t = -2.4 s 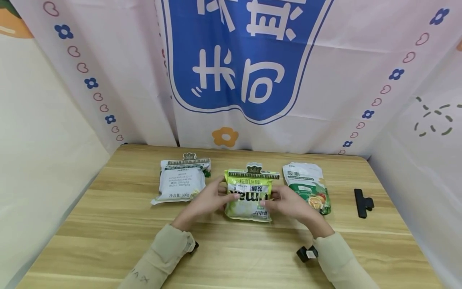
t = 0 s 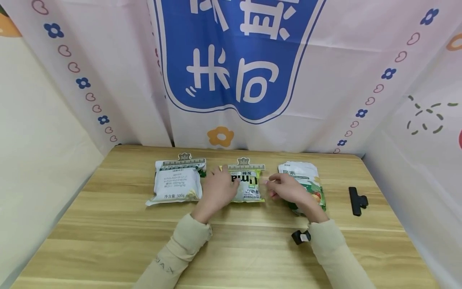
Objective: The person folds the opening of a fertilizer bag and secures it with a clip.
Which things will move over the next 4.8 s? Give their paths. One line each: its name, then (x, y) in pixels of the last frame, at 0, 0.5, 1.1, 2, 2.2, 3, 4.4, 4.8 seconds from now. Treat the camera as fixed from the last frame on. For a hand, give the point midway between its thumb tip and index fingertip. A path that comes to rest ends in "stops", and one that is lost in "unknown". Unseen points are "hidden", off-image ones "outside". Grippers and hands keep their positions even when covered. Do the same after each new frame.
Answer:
green and white urea fertilizer bag: (305, 185) (305, 185) (305, 185) (304, 189) (304, 189) (304, 182) (258, 212) (254, 213)
left hand: (227, 174) (276, 183) (282, 178) (286, 185) (286, 186) (281, 176) (236, 201) (233, 202)
right hand: (259, 180) (301, 172) (321, 183) (310, 187) (310, 186) (310, 182) (262, 203) (258, 205)

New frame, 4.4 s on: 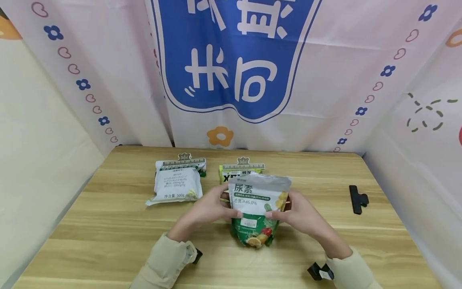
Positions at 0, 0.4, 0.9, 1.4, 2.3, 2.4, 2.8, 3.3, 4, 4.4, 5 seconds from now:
left hand: (235, 200) (232, 201) (233, 206) (231, 202) (230, 190) (231, 190) (235, 195) stops
right hand: (261, 202) (257, 204) (266, 199) (273, 181) (265, 197) (264, 198) (265, 200) (291, 194) (351, 182) (359, 192) (354, 200)

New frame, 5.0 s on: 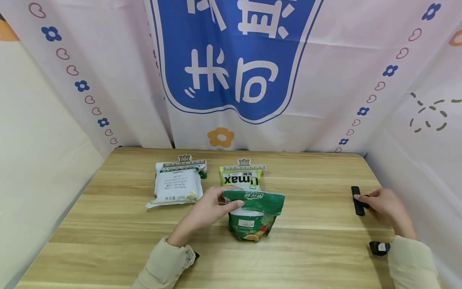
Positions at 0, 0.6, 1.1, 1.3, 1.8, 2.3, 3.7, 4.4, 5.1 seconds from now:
black bag clip: (359, 201) (358, 200) (347, 190) (339, 186) (324, 182) (306, 179) (263, 188) (258, 190) (254, 191)
right hand: (356, 201) (356, 202) (342, 191) (332, 185) (316, 179) (302, 178) (259, 190) (252, 191) (247, 193)

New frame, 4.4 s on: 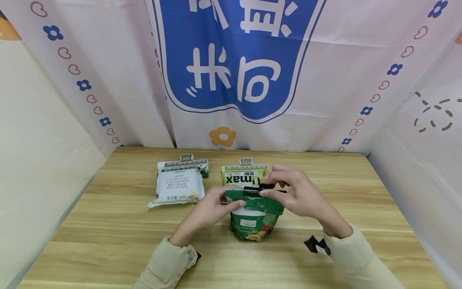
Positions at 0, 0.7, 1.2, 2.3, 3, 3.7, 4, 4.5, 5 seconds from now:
green and white urea fertilizer bag: (254, 215) (254, 216) (254, 215) (253, 214) (258, 214) (285, 203) (299, 197) (309, 193) hidden
black bag clip: (261, 191) (256, 192) (258, 191) (260, 191) (263, 184) (287, 172) (300, 167) (307, 167) hidden
left hand: (240, 198) (238, 203) (237, 204) (232, 207) (243, 199) (270, 191) (284, 185) (289, 181) unknown
right hand: (255, 192) (249, 193) (251, 191) (255, 211) (261, 209) (292, 194) (310, 189) (312, 188) unknown

